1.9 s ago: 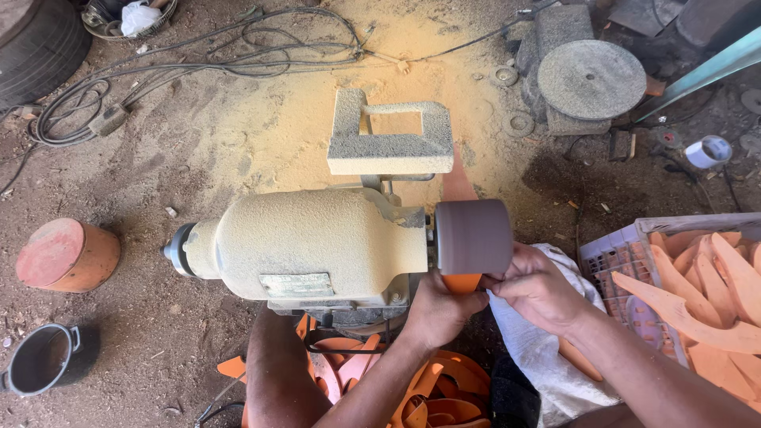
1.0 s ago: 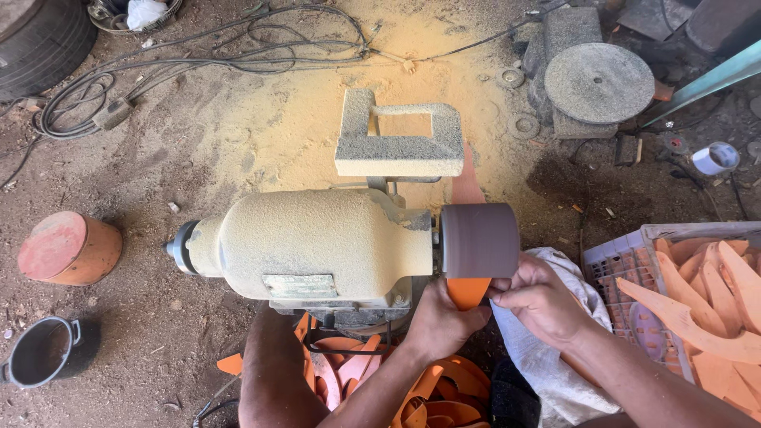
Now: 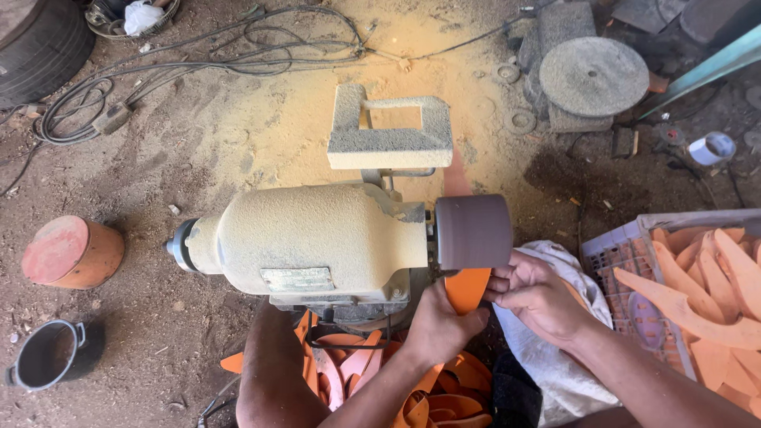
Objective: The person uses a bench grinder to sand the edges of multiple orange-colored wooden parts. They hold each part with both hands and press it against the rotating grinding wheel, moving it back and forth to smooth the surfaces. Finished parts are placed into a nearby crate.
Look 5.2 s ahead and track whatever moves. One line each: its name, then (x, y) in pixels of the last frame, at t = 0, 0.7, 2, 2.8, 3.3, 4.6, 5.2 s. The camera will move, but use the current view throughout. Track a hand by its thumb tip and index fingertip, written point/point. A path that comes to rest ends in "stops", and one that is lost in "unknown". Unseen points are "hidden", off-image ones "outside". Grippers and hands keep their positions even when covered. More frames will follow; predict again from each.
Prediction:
curved orange wooden part: (465, 250) (498, 345) (483, 309) (477, 259) (473, 301) (472, 274) (467, 297)
left hand: (484, 319)/(492, 290) (464, 356)/(454, 317) (500, 336)/(506, 315) (486, 297)/(488, 283) (505, 353)/(509, 325) (493, 293)/(493, 281) (494, 338)/(499, 325)
right hand: (502, 303)/(477, 262) (569, 351)/(542, 314) (496, 346)/(514, 332) (481, 307)/(485, 284) (499, 363)/(509, 331) (492, 312)/(506, 299) (488, 351)/(508, 337)

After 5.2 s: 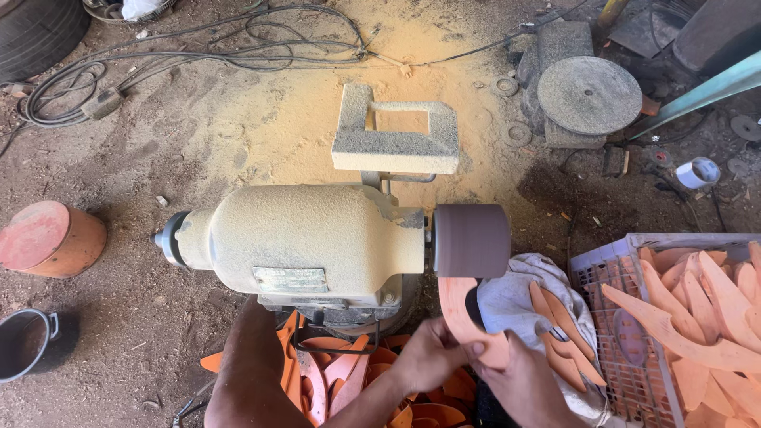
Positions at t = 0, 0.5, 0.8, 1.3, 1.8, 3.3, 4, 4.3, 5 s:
curved orange wooden part: (457, 306) (472, 283) (456, 325) (476, 303) (454, 275) (471, 323) (461, 289) (464, 314) (458, 285)
left hand: (482, 348)/(488, 335) (489, 315)/(490, 308) (464, 362)/(466, 349) (458, 358)/(440, 324) (449, 317)/(437, 294) (457, 388)/(439, 343) (457, 344)/(456, 303) (456, 381)/(451, 338) (463, 340)/(460, 298)
right hand: (475, 361)/(495, 348) (481, 326)/(492, 315) (466, 385)/(477, 349) (482, 310)/(464, 307) (459, 288)/(456, 265) (459, 360)/(450, 319) (467, 338)/(451, 292) (457, 363)/(444, 333) (470, 334)/(454, 282)

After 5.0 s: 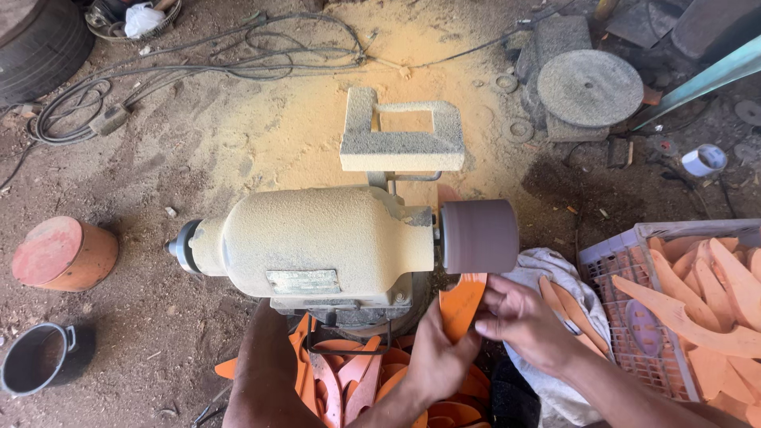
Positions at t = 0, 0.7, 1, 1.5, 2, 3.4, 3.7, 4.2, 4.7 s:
curved orange wooden part: (467, 282) (467, 257) (477, 303) (466, 254) (483, 330) (470, 242) (470, 279) (472, 244) (471, 242)
left hand: (474, 336)/(469, 295) (484, 307)/(474, 274) (489, 360)/(482, 316) (472, 316)/(469, 277) (466, 397)/(457, 350) (484, 304)/(483, 287) (487, 339)/(483, 306) (485, 312)/(484, 292) (493, 297)/(489, 303)
right hand: (481, 330)/(462, 280) (482, 305)/(468, 270) (478, 353)/(464, 312) (473, 301)/(466, 266) (468, 385)/(455, 348) (506, 308)/(477, 263) (509, 339)/(471, 281) (510, 316)/(474, 266) (503, 300)/(476, 261)

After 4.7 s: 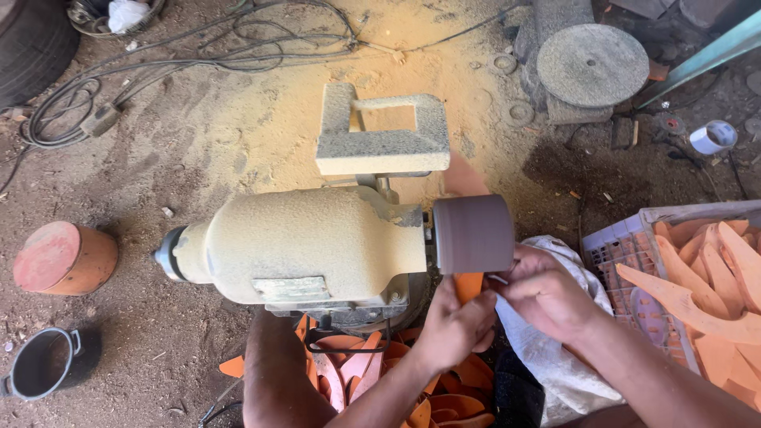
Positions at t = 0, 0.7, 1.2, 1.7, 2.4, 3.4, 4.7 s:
curved orange wooden part: (470, 235) (476, 236) (511, 306) (493, 296) (474, 283) (457, 255) (468, 311)
left hand: (493, 292)/(489, 298) (492, 297)/(490, 273) (472, 368)/(485, 334) (495, 313)/(501, 298) (496, 321)/(495, 293) (476, 291)/(482, 268) (487, 376)/(492, 345)
right hand: (504, 294)/(476, 255) (511, 289)/(481, 248) (567, 306)/(562, 241) (504, 347)/(524, 320) (481, 338)/(500, 316) (462, 317)/(480, 307) (471, 404)/(480, 383)

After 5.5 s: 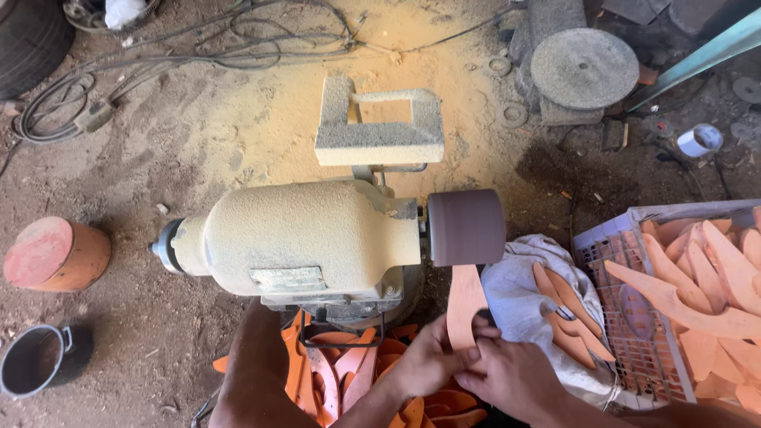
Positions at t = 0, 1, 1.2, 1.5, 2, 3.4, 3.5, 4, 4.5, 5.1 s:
curved orange wooden part: (464, 297) (455, 255) (462, 301) (493, 328) (513, 334) (556, 306) stops
curved orange wooden part: hidden hidden hidden hidden hidden (452, 354) (437, 348) (455, 326) (486, 308) (465, 234)
left hand: (477, 352)/(484, 322) (472, 281)/(485, 258) (468, 338)/(473, 305) (467, 366)/(470, 340) (468, 363)/(474, 327) (435, 375)/(419, 367) (434, 384)/(418, 376) (441, 379)/(422, 375) (469, 338)/(474, 335) (465, 304)/(449, 271)
right hand: (464, 377)/(479, 353) (454, 303)/(480, 289) (450, 360)/(464, 328) (497, 344)/(511, 311) (528, 287)/(506, 302) (479, 379)/(482, 375) (447, 376)/(446, 353) (457, 336)/(460, 320) (485, 328)/(481, 317) (472, 288)/(466, 262)

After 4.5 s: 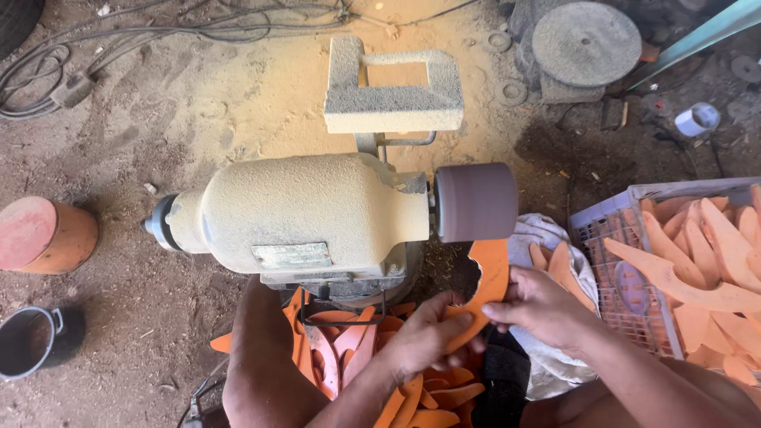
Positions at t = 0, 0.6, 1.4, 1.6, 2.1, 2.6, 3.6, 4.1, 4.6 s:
curved orange wooden part: (490, 285) (471, 211) (469, 282) (473, 244) (479, 256) (473, 300) (476, 265) (473, 292) (466, 219)
left hand: (471, 316)/(474, 313) (468, 283)/(450, 250) (467, 349)/(450, 319) (469, 301)/(450, 268) (474, 310)/(453, 288) (476, 369)/(453, 339) (471, 325)/(455, 297) (473, 355)/(454, 333) (482, 274)/(468, 235)
right hand: (486, 306)/(481, 295) (473, 266)/(467, 241) (465, 328)/(459, 294) (470, 280)/(464, 247) (476, 290)/(468, 251) (474, 349)/(463, 306) (474, 303)/(471, 269) (474, 337)/(468, 299) (479, 262)/(463, 225)

